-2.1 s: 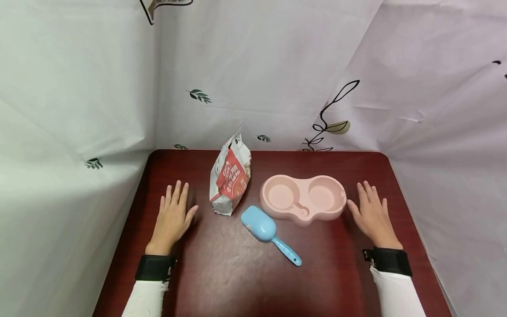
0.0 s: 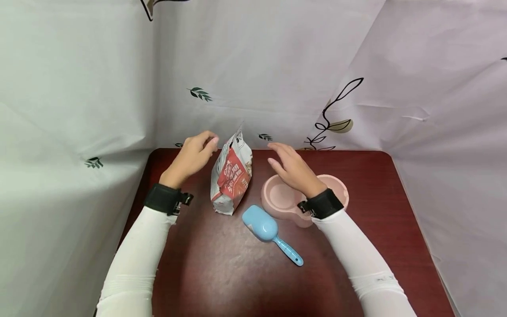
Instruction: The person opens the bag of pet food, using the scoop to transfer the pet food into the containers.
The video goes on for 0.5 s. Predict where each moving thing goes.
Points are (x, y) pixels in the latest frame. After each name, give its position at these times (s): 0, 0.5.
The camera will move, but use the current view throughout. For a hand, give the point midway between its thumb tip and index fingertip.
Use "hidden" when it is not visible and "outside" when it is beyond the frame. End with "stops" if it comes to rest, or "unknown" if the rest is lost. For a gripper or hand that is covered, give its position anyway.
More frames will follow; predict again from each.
left hand: (218, 139) (231, 131)
right hand: (270, 152) (255, 144)

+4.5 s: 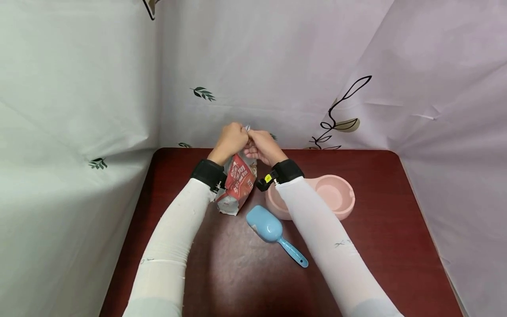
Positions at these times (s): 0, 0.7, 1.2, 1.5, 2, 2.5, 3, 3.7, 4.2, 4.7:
left hand: (244, 132) (245, 140) (241, 146) (238, 145) (238, 148) (231, 146) (228, 144) (221, 140) (225, 145) (214, 148)
right hand: (243, 135) (246, 138) (242, 146) (245, 147) (240, 149) (244, 154) (252, 152) (270, 151) (262, 159) (271, 159)

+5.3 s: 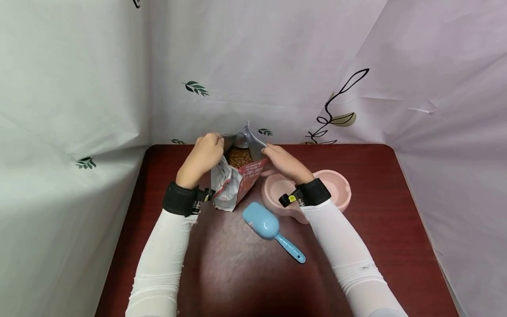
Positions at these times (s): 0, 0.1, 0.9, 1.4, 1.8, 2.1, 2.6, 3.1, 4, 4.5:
red and white pet food bag: (237, 169) (237, 169) (225, 167) (212, 163) (218, 167) stops
left hand: (223, 144) (225, 142) (216, 132) (207, 132) (222, 148) (230, 152) (233, 152) (228, 149) (230, 150) (231, 152)
right hand: (262, 150) (263, 151) (250, 163) (234, 161) (245, 172) (249, 183) (247, 182) (253, 189) (285, 212) (290, 232)

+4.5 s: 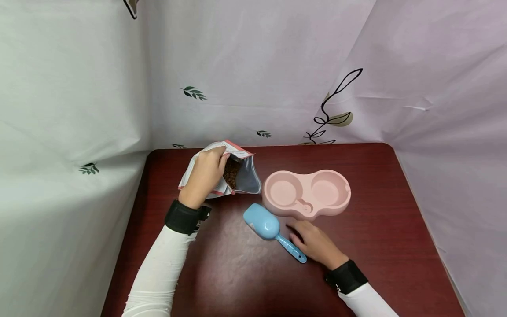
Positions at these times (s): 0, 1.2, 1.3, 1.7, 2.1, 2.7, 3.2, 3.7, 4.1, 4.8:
right hand: (290, 232) (286, 247) (286, 247) (283, 246) (285, 245) (283, 250) (284, 243) (292, 235) (294, 236) (276, 244)

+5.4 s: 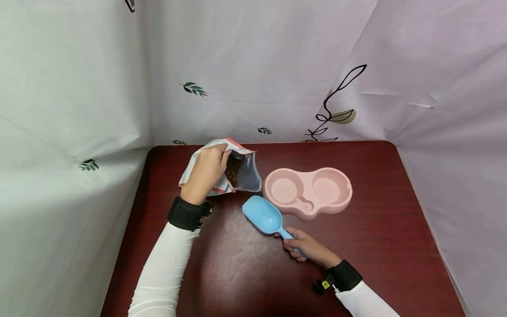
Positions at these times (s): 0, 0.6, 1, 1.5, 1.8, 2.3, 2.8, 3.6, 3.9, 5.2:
light blue plastic scoop: (270, 222) (288, 210) (296, 199) (290, 193) (285, 189) (273, 184) (264, 184) (258, 187) (257, 188) (247, 187)
left hand: (230, 152) (231, 151) (233, 153) (234, 156) (234, 157) (238, 160) (241, 162) (246, 168) stops
right hand: (282, 241) (303, 227) (313, 218) (306, 209) (302, 204) (290, 197) (278, 194) (273, 198) (269, 199) (255, 199)

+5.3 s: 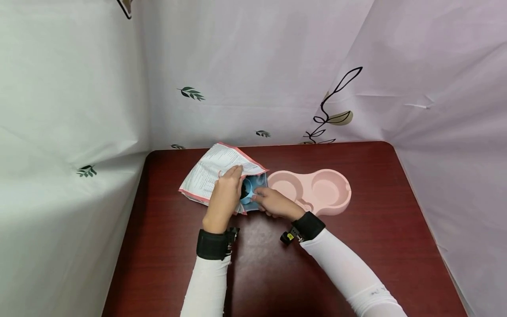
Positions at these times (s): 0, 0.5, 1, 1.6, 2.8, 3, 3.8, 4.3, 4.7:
light blue plastic scoop: (246, 189) (248, 191) (256, 189) (251, 186) (284, 188) (292, 191) (310, 197) (307, 195) (303, 191)
left hand: (244, 172) (241, 169) (239, 166) (237, 163) (224, 153) stops
right hand: (254, 201) (260, 202) (270, 199) (265, 194) (303, 203) (313, 204) (328, 211) (325, 204) (320, 200)

